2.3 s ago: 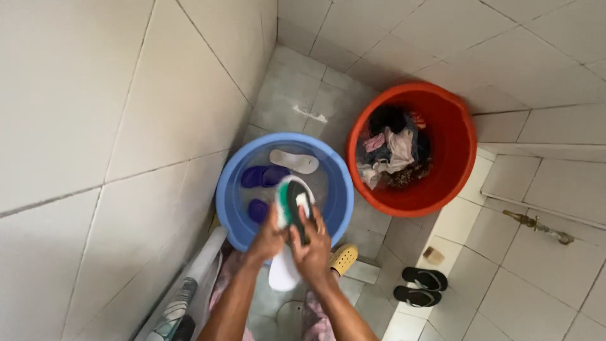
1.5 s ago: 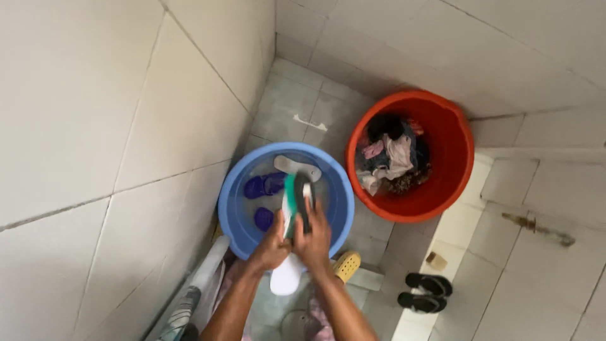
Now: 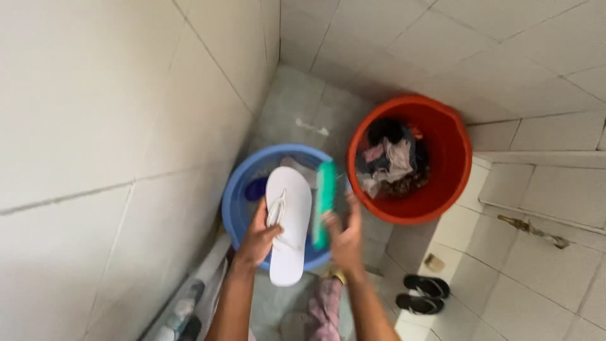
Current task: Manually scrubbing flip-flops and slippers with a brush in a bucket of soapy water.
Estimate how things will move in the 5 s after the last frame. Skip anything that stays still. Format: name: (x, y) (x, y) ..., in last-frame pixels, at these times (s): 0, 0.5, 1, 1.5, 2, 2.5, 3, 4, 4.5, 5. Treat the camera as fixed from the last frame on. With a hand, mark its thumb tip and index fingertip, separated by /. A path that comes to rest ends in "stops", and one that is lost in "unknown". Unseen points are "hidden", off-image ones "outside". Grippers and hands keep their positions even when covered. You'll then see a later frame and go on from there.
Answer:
green and black scrub brush: (327, 204) (296, 216) (311, 190) (286, 218) (292, 227) (301, 198) (291, 203) (312, 200) (307, 217) (283, 238)
white flip-flop: (288, 225) (286, 224) (289, 227) (282, 228) (282, 245) (288, 257) (280, 254) (267, 225) (266, 216) (284, 223)
left hand: (280, 234)/(279, 197) (277, 221)/(284, 201) (277, 212)/(295, 212) (267, 209)/(286, 202) (270, 214)/(293, 208) (294, 224)/(300, 227) (282, 221)/(297, 226) (264, 198)/(276, 212) (262, 192)/(272, 203) (274, 201)/(295, 209)
right hand: (327, 214)/(345, 192) (283, 237)/(309, 210) (299, 219)/(320, 194) (289, 234)/(301, 201) (289, 237)/(302, 207) (297, 207)/(310, 184) (292, 212)/(302, 193) (309, 194)/(306, 197) (310, 220)/(300, 216) (286, 241)/(287, 226)

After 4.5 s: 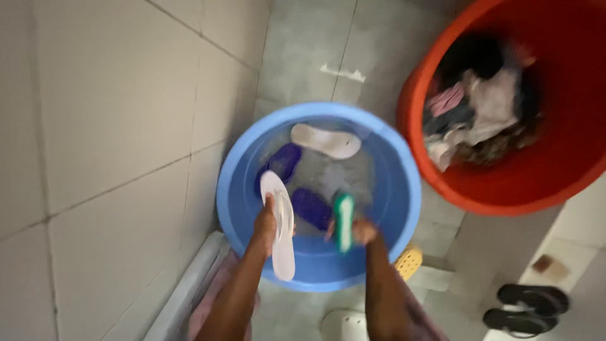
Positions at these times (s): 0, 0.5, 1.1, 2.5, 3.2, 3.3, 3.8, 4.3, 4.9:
green and black scrub brush: (344, 222) (303, 308) (329, 283) (383, 248) (380, 273) (383, 273) (373, 252) (359, 251) (363, 239)
white flip-flop: (279, 225) (309, 238) (309, 238) (587, 234) (578, 242) stops
white flip-flop: (326, 141) (326, 141) (326, 141) (326, 141) (326, 141) (326, 141) (324, 166) (306, 202) (327, 204)
left hand: (267, 196)/(287, 207) (287, 210)/(324, 220) (304, 221)/(312, 221) (557, 242)/(575, 229) (323, 214)/(318, 188) (320, 190)/(319, 167) (316, 182)/(313, 173) (314, 210)/(305, 196) (375, 246)/(366, 237)
right hand: (350, 227)/(332, 220) (309, 316)/(311, 278) (322, 298)/(327, 277) (379, 282)/(376, 272) (378, 279)/(391, 258) (382, 278)/(391, 256) (373, 262)/(383, 245) (360, 255)/(364, 240) (433, 274)/(459, 258)

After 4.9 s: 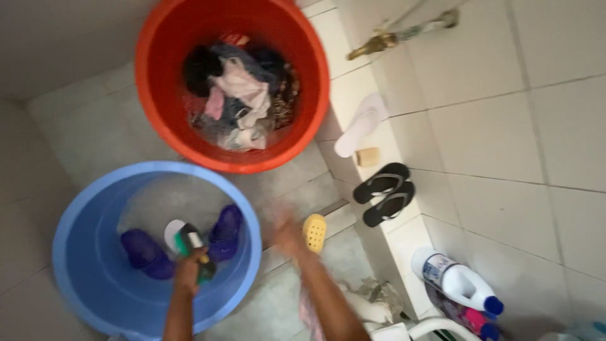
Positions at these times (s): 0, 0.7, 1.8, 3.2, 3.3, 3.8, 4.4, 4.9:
green and black scrub brush: (194, 251) (192, 274) (168, 237) (110, 266) (105, 264) (87, 269) (105, 260) (129, 265)
tan soap bar: (367, 156) (361, 154) (296, 233) (146, 260) (133, 255) (142, 227) (117, 233) (245, 221)
left hand: (204, 248)/(202, 246) (193, 265)/(199, 265) (181, 234)/(164, 238) (112, 265)/(90, 255) (109, 266)/(88, 256) (85, 268)/(70, 260) (105, 264)/(93, 252) (128, 261)/(122, 253)
right hand: (264, 232)/(274, 205) (354, 166)/(369, 147) (297, 239)/(289, 226) (137, 260)/(141, 246) (125, 254)/(130, 240) (140, 233)/(141, 219) (111, 236)/(114, 221) (257, 214)/(248, 209)

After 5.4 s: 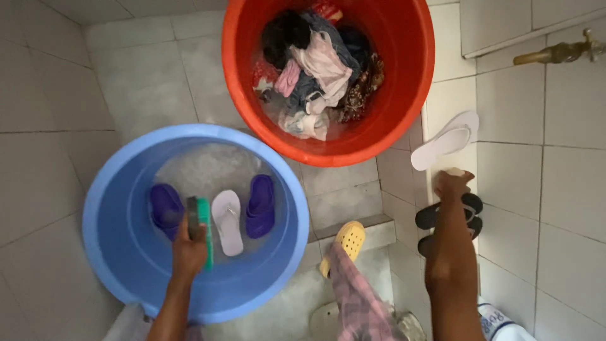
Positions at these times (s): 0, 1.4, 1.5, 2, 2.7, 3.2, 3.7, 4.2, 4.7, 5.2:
green and black scrub brush: (200, 227) (162, 232) (186, 236) (246, 255) (238, 244) (216, 233) (169, 276) (160, 262) (140, 219) (136, 233)
white flip-flop: (227, 223) (201, 201) (206, 199) (206, 199) (203, 220) (199, 255) (133, 285) (175, 266) (189, 273) (179, 262)
tan soap bar: (454, 174) (433, 185) stops
left hand: (204, 218)/(192, 207) (153, 222)/(152, 222) (174, 225)/(176, 225) (227, 225)/(220, 206) (216, 232)/(225, 232) (219, 251)/(207, 234) (141, 273)/(144, 226) (166, 239)/(187, 225) (179, 238)/(200, 226) (169, 229)/(200, 220)
right hand: (431, 184)/(431, 183) (192, 201)/(189, 204) (193, 218)/(201, 219) (235, 259)/(240, 247) (238, 238)/(230, 237) (207, 243)/(221, 209) (155, 294)/(170, 247) (160, 270)/(162, 241) (147, 244)/(151, 207) (131, 237)/(133, 205)

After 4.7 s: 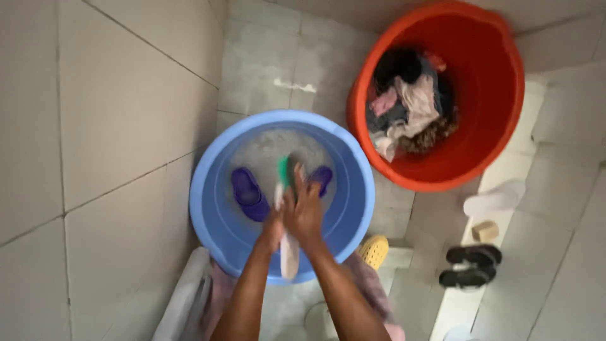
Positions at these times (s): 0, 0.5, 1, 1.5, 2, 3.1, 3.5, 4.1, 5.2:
green and black scrub brush: (291, 180) (294, 190) (297, 199) (309, 183) (304, 170) (294, 199) (303, 228) (297, 226) (298, 183)
white flip-flop: (288, 235) (284, 224) (284, 214) (290, 215) (296, 225) (293, 228) (290, 233) (290, 223) (299, 245)
left hand: (280, 203)/(290, 199) (276, 194)/(296, 194) (275, 192)/(287, 188) (283, 190)/(296, 191) (292, 197)/(304, 195) (284, 190)/(299, 182) (283, 191)/(298, 187) (279, 191)/(300, 190) (283, 194)/(300, 190)
right hand: (290, 201)/(302, 173) (286, 191)/(300, 168) (294, 197)/(306, 172) (305, 187)/(318, 162) (302, 185)/(313, 158) (291, 206)/(306, 181) (294, 225)/(308, 201) (289, 200)/(304, 175) (290, 198)/(301, 170)

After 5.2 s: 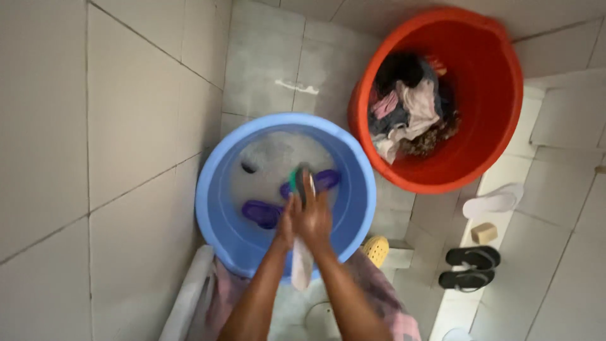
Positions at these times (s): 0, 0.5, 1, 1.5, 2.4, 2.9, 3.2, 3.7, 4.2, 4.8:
green and black scrub brush: (300, 188) (295, 182) (310, 182) (314, 186) (310, 223) (303, 229) (321, 205) (294, 230) (300, 174) (302, 166)
white flip-flop: (301, 248) (302, 245) (290, 229) (288, 225) (280, 220) (292, 252) (299, 240) (289, 226) (296, 241) (291, 237)
left hand: (286, 198)/(302, 194) (286, 194)/(301, 191) (274, 190)/(299, 193) (275, 189)/(293, 186) (258, 223)/(274, 189) (276, 251)/(308, 234) (292, 252)/(307, 217) (277, 207)/(285, 201) (286, 215)/(289, 203) (276, 208)/(284, 201)
right hand: (292, 201)/(303, 174) (292, 203)/(301, 176) (306, 198)/(313, 172) (307, 197)/(318, 171) (307, 230)/(302, 212) (319, 239)/(302, 213) (314, 211)/(317, 187) (293, 231)/(307, 206) (290, 199)/(306, 175) (289, 190)/(303, 165)

